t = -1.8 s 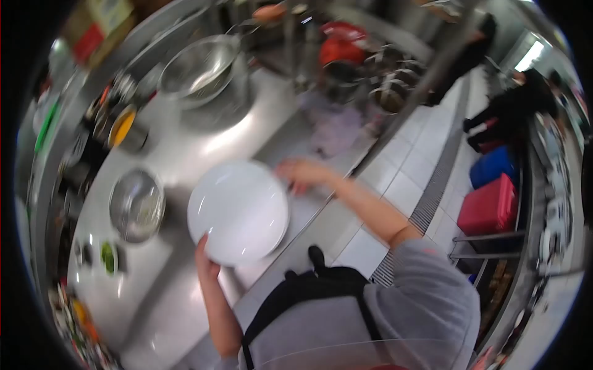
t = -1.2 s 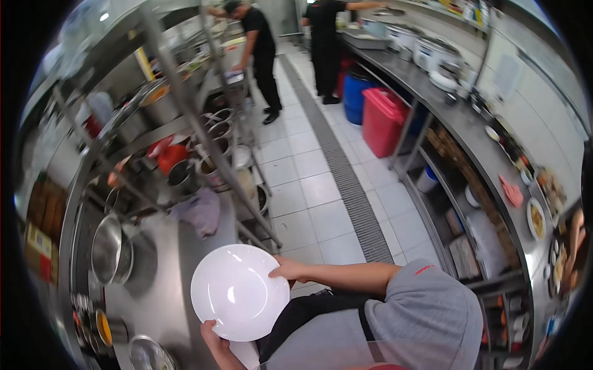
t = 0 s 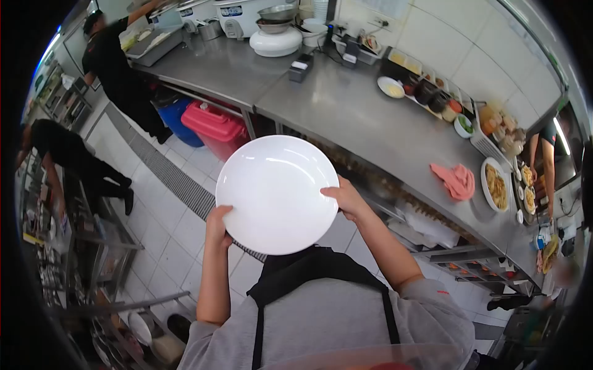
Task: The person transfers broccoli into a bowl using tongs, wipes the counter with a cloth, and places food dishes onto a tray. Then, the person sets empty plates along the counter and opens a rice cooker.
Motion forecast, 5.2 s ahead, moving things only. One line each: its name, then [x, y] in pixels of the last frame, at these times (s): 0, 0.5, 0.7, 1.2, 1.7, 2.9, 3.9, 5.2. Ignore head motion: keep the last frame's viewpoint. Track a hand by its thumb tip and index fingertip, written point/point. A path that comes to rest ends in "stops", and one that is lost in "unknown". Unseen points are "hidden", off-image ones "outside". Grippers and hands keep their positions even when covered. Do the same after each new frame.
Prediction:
stack of large white plates: [277, 194] [233, 84] [225, 72] [216, 56] stops
small steel bowl with chopped greens: [277, 14] [277, 14] [277, 14] [277, 14] [280, 12] [261, 11] [276, 14] [276, 14]
pink cleaning cloth: [454, 180] [454, 180] [454, 180] [454, 180] [454, 180] [454, 180] [454, 180] [289, 170]
left hand: [228, 203]/[236, 200] [204, 82]/[208, 85] [201, 73]/[202, 76] [195, 69]/[193, 74] [268, 7]/[269, 15] [252, 24]/[252, 23] [266, 46]/[267, 46] [255, 205]/[251, 194]
right hand: [323, 187]/[318, 174] [250, 72]/[251, 76] [242, 60]/[248, 63] [284, 98]/[282, 108] [340, 94]/[339, 94] [333, 97]/[330, 96] [476, 174]/[478, 175] [297, 153]/[295, 159]

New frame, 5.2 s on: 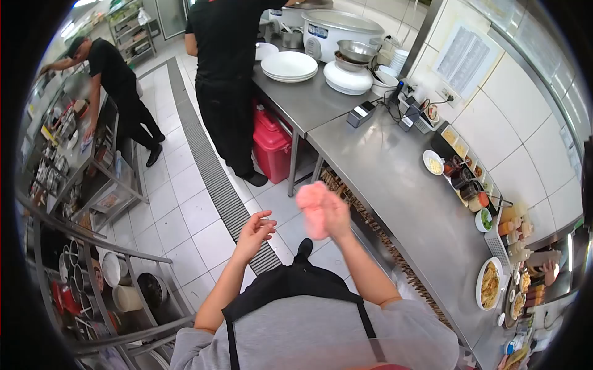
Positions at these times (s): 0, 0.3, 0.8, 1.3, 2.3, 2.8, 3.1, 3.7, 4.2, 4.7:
pink cleaning cloth: [313, 207] [319, 253] [438, 255] [461, 253] [462, 253] [462, 264] stops
left hand: [270, 222]/[270, 210] [292, 240]/[290, 221] [389, 246]/[391, 233] [446, 254]/[449, 240] [447, 255]/[446, 252] [444, 258]/[444, 254] [446, 258]/[447, 252] [446, 259]/[451, 254] stops
right hand: [326, 195]/[322, 199] [329, 226]/[322, 220] [435, 237]/[438, 228] [452, 249]/[456, 238] [453, 251]/[458, 243] [452, 264]/[456, 257] stops

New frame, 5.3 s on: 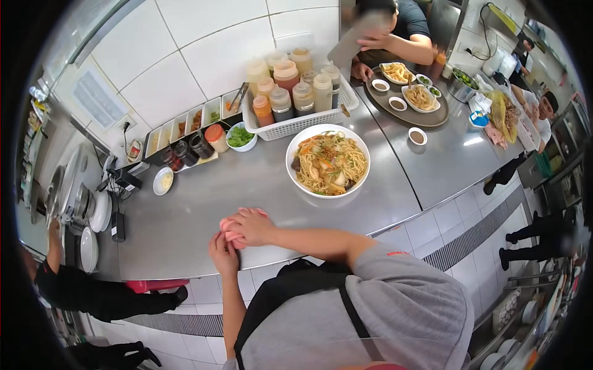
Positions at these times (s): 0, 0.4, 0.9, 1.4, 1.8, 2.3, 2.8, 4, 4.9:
pink cleaning cloth: [233, 228] [236, 228] [237, 235] [217, 227] [182, 262] [173, 225] [168, 227] [123, 234] [116, 230]
left hand: [229, 238]/[225, 231] [229, 239]/[224, 231] [219, 240]/[216, 236] [191, 272]/[179, 269] [171, 312]/[161, 312] [159, 313]/[154, 310] [146, 320]/[146, 317] [97, 262]/[97, 263] [97, 273]/[96, 271]
right hand: [237, 236]/[229, 226] [237, 236]/[231, 227] [234, 232]/[232, 230] [210, 241]/[201, 229] [170, 257]/[172, 253] [173, 237]/[167, 224] [171, 234]/[166, 224] [127, 238]/[126, 232] [123, 231]/[123, 227]

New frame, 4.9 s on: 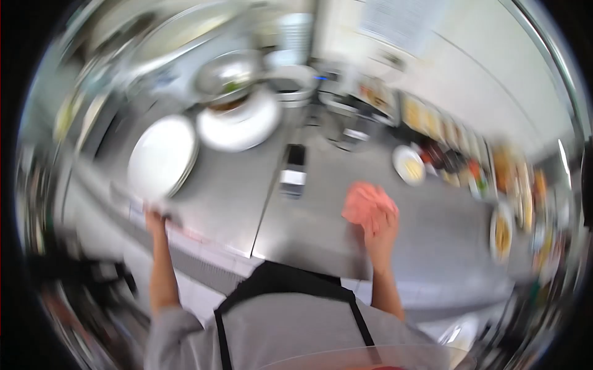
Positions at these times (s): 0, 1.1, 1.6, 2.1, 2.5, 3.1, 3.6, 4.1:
left hand: [154, 204]/[151, 197] [304, 332]/[317, 325] [333, 338]/[331, 337] [394, 358]/[391, 355] outside [424, 368]/[423, 367] outside outside/[425, 369]
right hand: [372, 211]/[376, 205] outside outside outside outside unknown

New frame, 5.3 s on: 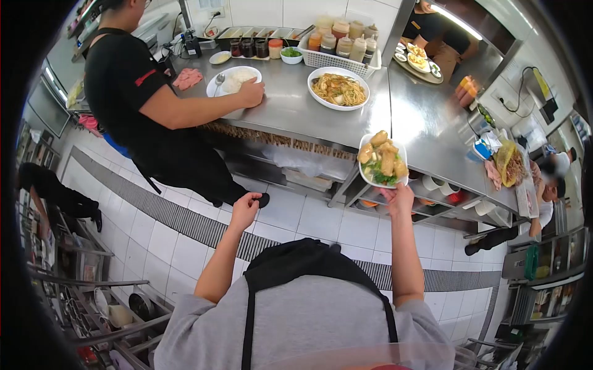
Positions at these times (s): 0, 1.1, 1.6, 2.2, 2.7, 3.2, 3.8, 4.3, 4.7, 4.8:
square white bowl of broccoli and fried pieces: [383, 161] [391, 132] stops
small metal tongs: hidden [314, 16] [355, 36] [404, 70] [392, 91] [408, 91] [386, 95] [396, 94] stops
left hand: [256, 200]/[259, 194] [298, 104]/[298, 102] [299, 105]/[298, 104] [302, 104]/[302, 103] [324, 108]/[324, 107] [308, 114]/[309, 114] [306, 120]/[306, 119] [301, 123]/[302, 123] stops
right hand: [398, 178]/[395, 174] [322, 18]/[318, 12] [299, 30]/[301, 26] [404, 72]/[404, 69] [401, 94]/[403, 90] [416, 94]/[419, 90] [392, 96]/[394, 94] [406, 93]/[409, 94] [402, 96]/[403, 94] [403, 93]/[403, 91]

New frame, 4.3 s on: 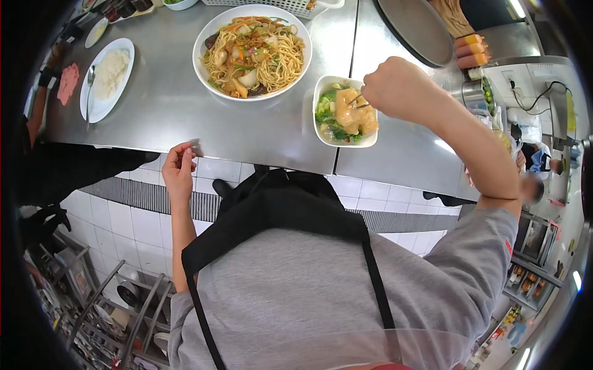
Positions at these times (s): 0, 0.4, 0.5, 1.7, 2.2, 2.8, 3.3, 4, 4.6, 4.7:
pink cleaning cloth: [68, 83] [68, 83] [68, 83] [68, 83] [68, 83] [68, 83] [68, 83] [65, 82] [181, 181] [270, 190]
square white bowl of broccoli and fried pieces: [346, 112] [346, 112] [346, 112] [346, 112] [346, 112] [346, 112] [346, 112] [339, 109] [355, 124] [367, 130]
small metal tongs: [359, 101] [347, 100] [352, 101] [364, 96] [374, 86] outside outside outside stops
left hand: [188, 147]/[190, 142] [188, 149]/[190, 144] [187, 148]/[189, 143] [186, 159]/[188, 154] [187, 156]/[190, 150] [160, 169]/[161, 163] [97, 165]/[98, 162] [64, 86]/[63, 84] [162, 182]/[167, 166] [256, 187]/[265, 174]
right hand: [384, 91]/[388, 95] [373, 96]/[375, 91] [375, 93]/[377, 88] [380, 92]/[389, 78] [395, 85]/[399, 73] outside outside [338, 95]/[339, 80] [359, 156]/[356, 147] [332, 177]/[328, 165]

